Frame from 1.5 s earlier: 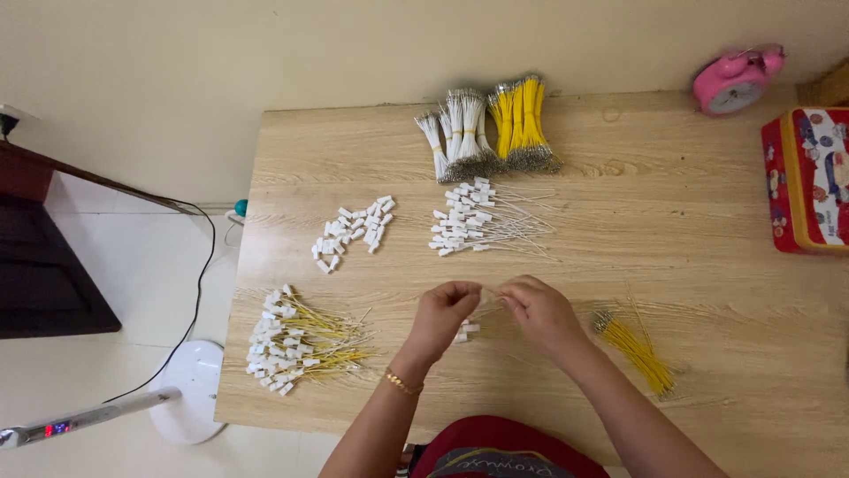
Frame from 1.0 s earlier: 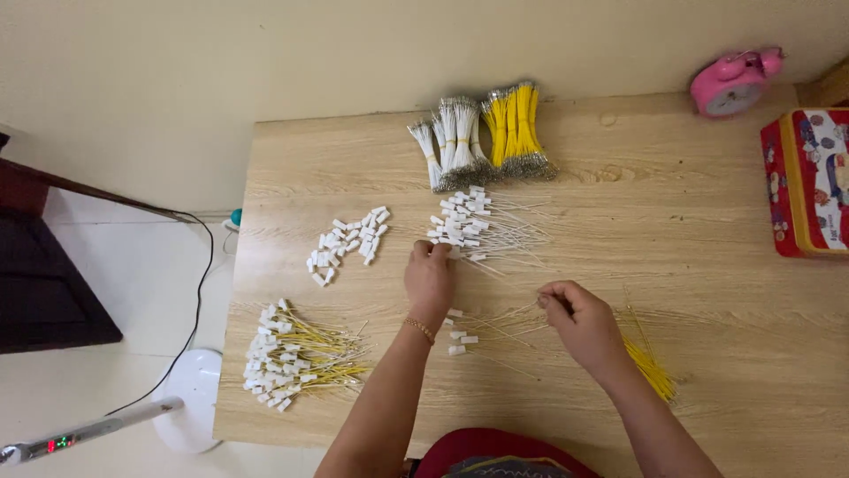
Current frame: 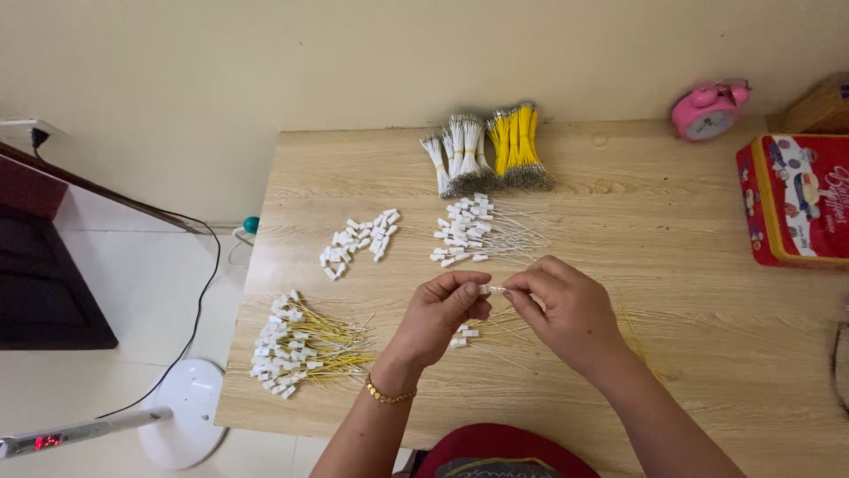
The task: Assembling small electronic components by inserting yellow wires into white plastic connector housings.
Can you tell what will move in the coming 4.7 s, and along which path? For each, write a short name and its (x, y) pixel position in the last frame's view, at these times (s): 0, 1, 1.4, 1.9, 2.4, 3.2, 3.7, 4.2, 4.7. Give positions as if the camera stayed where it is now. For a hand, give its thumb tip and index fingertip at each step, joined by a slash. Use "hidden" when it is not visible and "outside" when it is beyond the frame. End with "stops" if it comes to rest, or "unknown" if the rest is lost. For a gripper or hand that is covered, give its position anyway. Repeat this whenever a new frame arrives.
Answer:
small bunch of yellow wires: hidden hidden hidden hidden (625, 342) (673, 318) (625, 315) (544, 305) (544, 298)
single yellow wire: (504, 289) (502, 301) (504, 321) hidden hidden hidden hidden hidden hidden
white connector with white wire: (484, 289) (493, 301) (497, 320) hidden hidden hidden hidden hidden hidden
white connector with white wire: hidden hidden hidden hidden (483, 260) (486, 290) (491, 241) (493, 254) (496, 303)
left hand: (474, 286)/(484, 277) (481, 293)/(491, 291) (491, 312)/(495, 311) (476, 286)/(473, 274) (489, 268)/(486, 261) (489, 298)/(486, 289) (485, 239)/(491, 237) (485, 256)/(489, 251) (506, 308)/(509, 298)
right hand: (515, 292)/(511, 294) (507, 303)/(509, 306) (509, 322)/(513, 327) (619, 349)/(645, 326) (621, 347)/(628, 345) (680, 310)/(664, 323) (627, 326)/(622, 340) (547, 317)/(541, 324) (530, 317)/(530, 314)

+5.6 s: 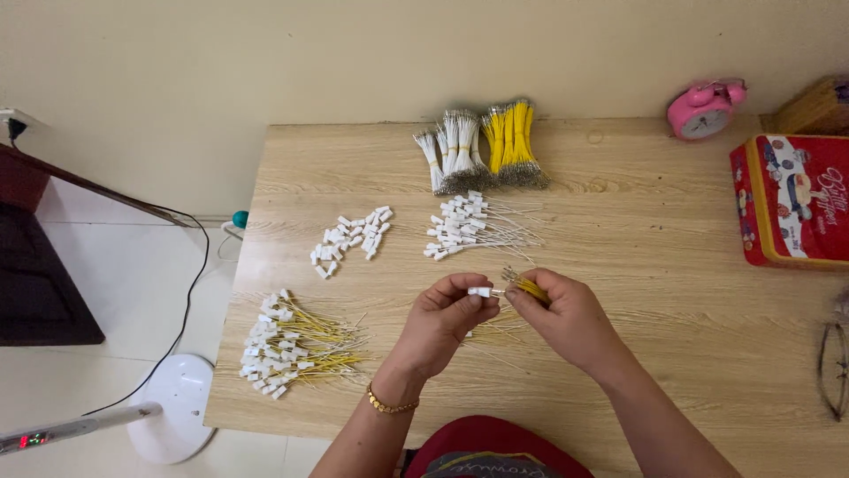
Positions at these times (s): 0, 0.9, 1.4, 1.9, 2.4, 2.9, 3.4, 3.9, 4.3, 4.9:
small bunch of yellow wires: (529, 287) (505, 293) (581, 259) (540, 275) (532, 270) (526, 281) (527, 284) (515, 289) (498, 294) (541, 276)
white connector with white wire: hidden hidden hidden (434, 258) (447, 252) (481, 286) (487, 289) (489, 294) (480, 302) (483, 322)
left hand: (477, 298)/(481, 281) (478, 303)/(480, 293) (451, 313)/(449, 303) (433, 264)/(428, 256) (452, 263)/(457, 256) (472, 286)/(477, 274) (476, 287)/(483, 278) (476, 289)/(482, 281) (472, 298)/(474, 292) (438, 266)/(441, 254)
right hand: (516, 299)/(509, 295) (500, 305)/(500, 302) (571, 261)/(564, 263) (524, 286)/(524, 289) (509, 288)/(514, 288) (508, 298)/(511, 294) (511, 299)/(513, 293) (509, 303)/(509, 298) (495, 306)/(496, 305) (535, 280)/(529, 286)

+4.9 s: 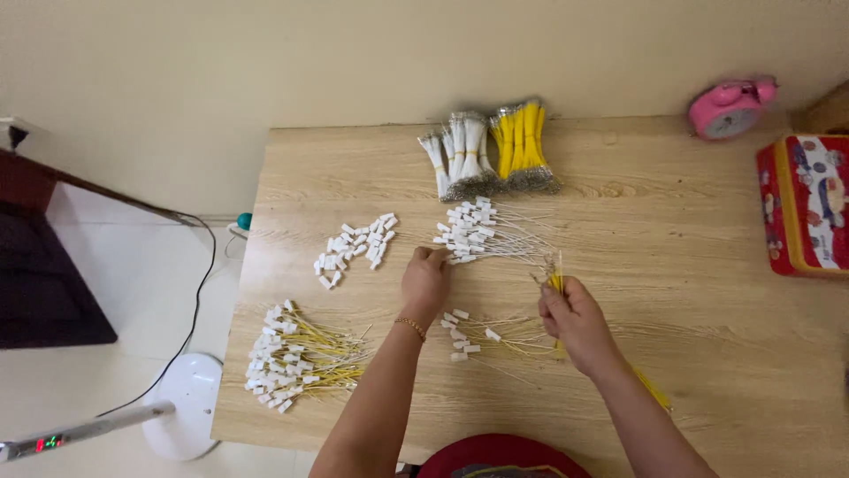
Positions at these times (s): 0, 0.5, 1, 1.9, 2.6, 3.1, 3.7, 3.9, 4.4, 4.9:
small bunch of yellow wires: (556, 284) (533, 285) (523, 296) (526, 308) (526, 303) (524, 309) (638, 264) (608, 312) (524, 309) (527, 285)
white connector with white wire: (447, 258) (466, 277) (490, 304) (487, 310) (488, 312) (493, 314) (591, 312) (584, 309) (501, 305) hidden
left hand: (447, 268)/(449, 256) (473, 285)/(473, 277) (485, 306)/(489, 301) (484, 315)/(480, 291) (479, 308)/(477, 290) (485, 312)/(485, 299) (480, 333)/(480, 322) (478, 332)/(480, 327) (470, 272)/(467, 260) (477, 263)/(476, 254)
right hand: (549, 289)/(543, 295) (518, 292)/(518, 301) (504, 313)/(507, 320) (507, 321)/(509, 311) (514, 325)/(517, 320) (514, 325)/(516, 319) (630, 273)/(619, 273) (604, 323)/(612, 316) (530, 317)/(527, 311) (516, 297)/(516, 294)

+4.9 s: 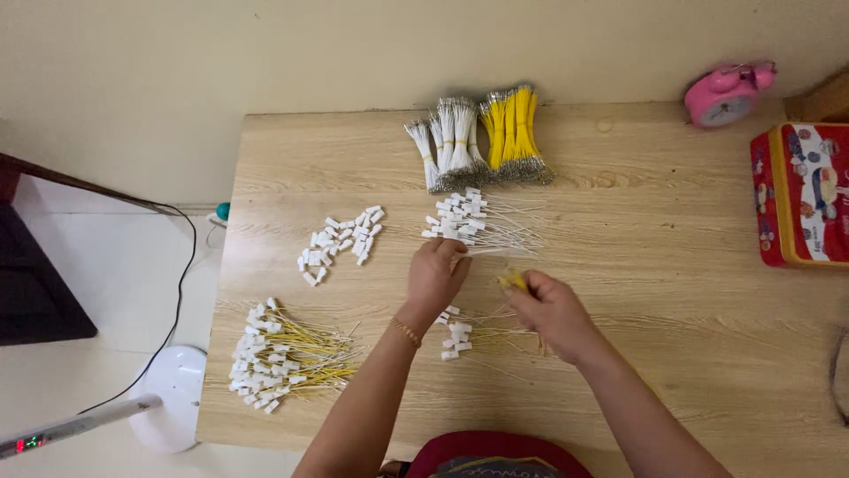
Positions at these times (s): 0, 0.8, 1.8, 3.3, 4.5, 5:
small bunch of yellow wires: (519, 284) (538, 281) (536, 299) (561, 272) (526, 308) (529, 313)
white connector with white wire: (460, 255) (462, 224) (485, 292) hidden hidden hidden
white connector with white wire: hidden hidden hidden (443, 272) (481, 307) (482, 304)
left hand: (468, 260)/(467, 251) (475, 238)/(459, 224) (473, 291)/(473, 277) (446, 291)/(441, 279) (466, 304)/(479, 290) (466, 299)/(480, 287)
right hand: (508, 297)/(508, 294) (511, 281)/(518, 294) (520, 313)/(524, 313) (560, 268)/(550, 275) (514, 324)/(518, 319) (517, 325)/(520, 323)

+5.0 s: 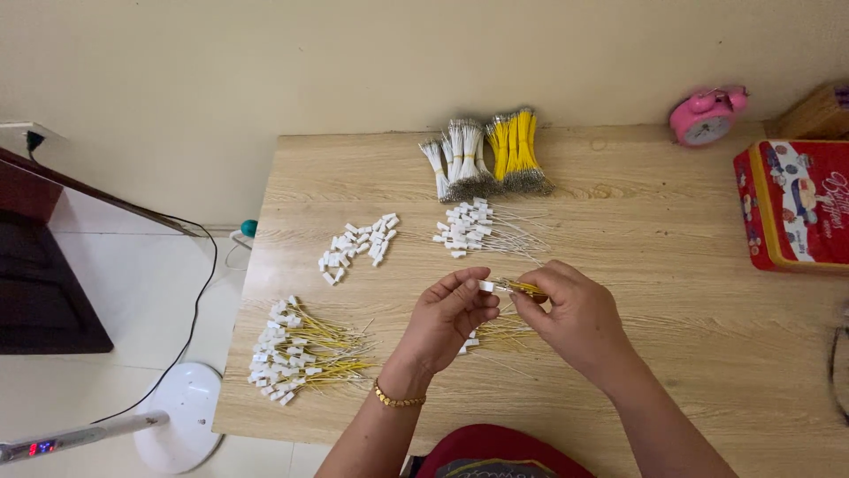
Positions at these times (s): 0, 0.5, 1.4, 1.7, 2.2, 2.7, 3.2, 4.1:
small bunch of yellow wires: (527, 288) (526, 278) (505, 286) (503, 289) (567, 267) (554, 274) (529, 277) (527, 280)
white connector with white wire: (486, 285) (487, 286) (486, 296) (486, 297) (523, 310) hidden hidden hidden
white connector with white wire: hidden hidden hidden hidden (455, 262) (458, 267) (492, 280) (484, 282)
left hand: (471, 281)/(484, 272) (472, 280)/(482, 274) (476, 293)/(481, 289) (477, 295)/(482, 291) (456, 289)/(452, 282) (464, 274)/(457, 264) (488, 281)/(493, 277) (473, 277)/(482, 272)
right hand: (516, 299)/(519, 296) (512, 295)/(513, 295) (498, 300)/(498, 299) (497, 301)/(497, 301) (561, 268)/(557, 260) (536, 277)/(536, 278) (509, 291)/(506, 283) (508, 292)/(517, 299)

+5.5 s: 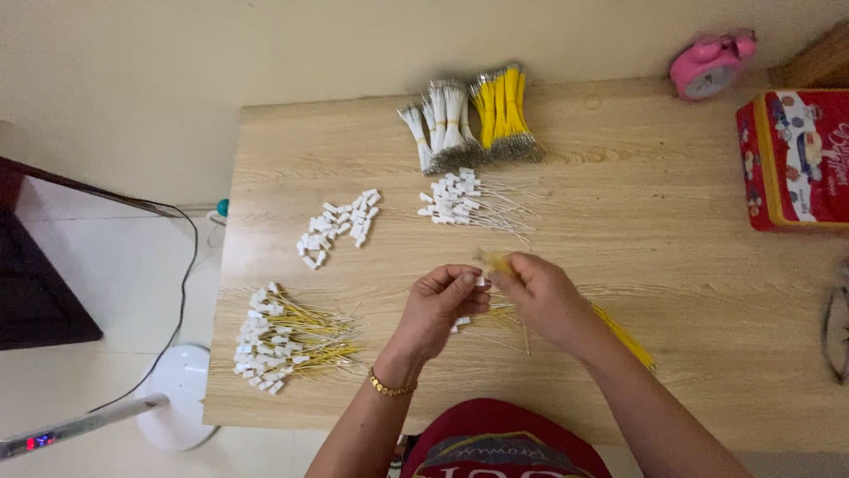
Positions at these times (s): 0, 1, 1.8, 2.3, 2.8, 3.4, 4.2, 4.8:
small bunch of yellow wires: (503, 266) (490, 293) (510, 254) (512, 259) (520, 256) (516, 259) (500, 266) (528, 267)
white connector with white wire: hidden (434, 226) (464, 254) (476, 260) (471, 263) (472, 267) (476, 273) (481, 280)
left hand: (471, 276)/(476, 274) (441, 237)/(436, 226) (466, 263)/(466, 248) (468, 265)/(474, 259) (457, 259)/(466, 256) (457, 258)/(470, 256) (463, 265)/(470, 265) (464, 284)/(464, 281)
right hand: (500, 277)/(503, 288) (485, 302)/(486, 291) (484, 267)/(486, 262) (487, 274)/(489, 274) (496, 278)/(501, 271) (499, 275)/(501, 268) (495, 282)/(499, 278) (525, 272)/(515, 269)

